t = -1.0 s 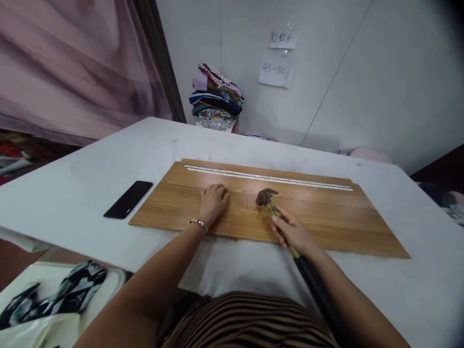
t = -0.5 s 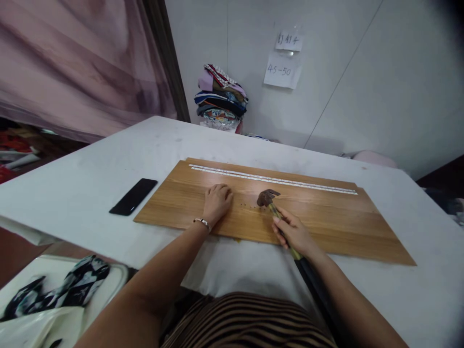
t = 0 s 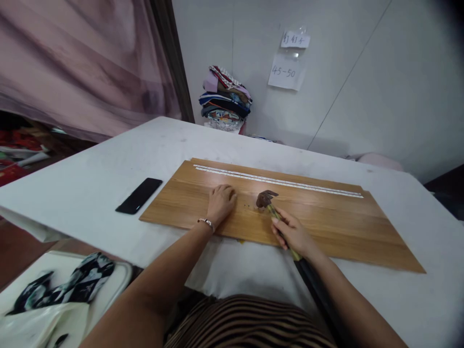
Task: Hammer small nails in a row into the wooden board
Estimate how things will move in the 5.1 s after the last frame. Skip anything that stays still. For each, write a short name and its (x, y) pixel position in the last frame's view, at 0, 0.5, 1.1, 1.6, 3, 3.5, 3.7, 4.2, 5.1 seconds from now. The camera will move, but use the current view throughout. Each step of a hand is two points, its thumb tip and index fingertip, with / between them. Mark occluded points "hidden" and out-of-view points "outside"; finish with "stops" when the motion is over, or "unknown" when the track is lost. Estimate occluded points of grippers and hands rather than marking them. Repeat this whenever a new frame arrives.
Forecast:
claw hammer with black and yellow handle: (295, 254) (291, 254) (284, 250) (281, 249) (314, 271) (311, 270) (311, 270) (311, 267) (309, 267)
right hand: (272, 219)/(268, 207) (267, 219)/(263, 207) (262, 216)/(258, 204) (257, 215)/(254, 203) (304, 228)/(300, 218) (299, 227)/(299, 215) (300, 228)/(298, 216) (298, 226)/(297, 216) (293, 225)/(292, 213)

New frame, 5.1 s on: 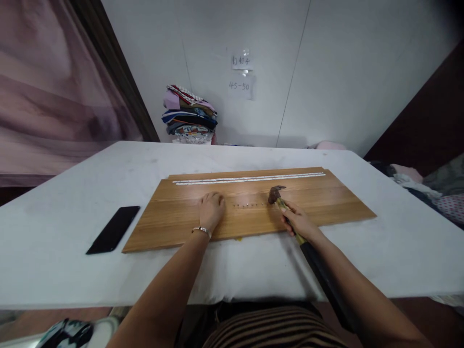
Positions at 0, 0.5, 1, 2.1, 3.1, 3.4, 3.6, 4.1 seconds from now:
claw hammer with black and yellow handle: (301, 240) (301, 240) (298, 241) (292, 240) (289, 239) (288, 239) stops
right hand: (280, 208)/(277, 201) (280, 209)/(276, 200) (276, 209)/(273, 201) (271, 210)/(267, 201) (266, 209)/(263, 202) (266, 209)/(262, 201) (265, 210)/(261, 201) (262, 210)/(257, 203)

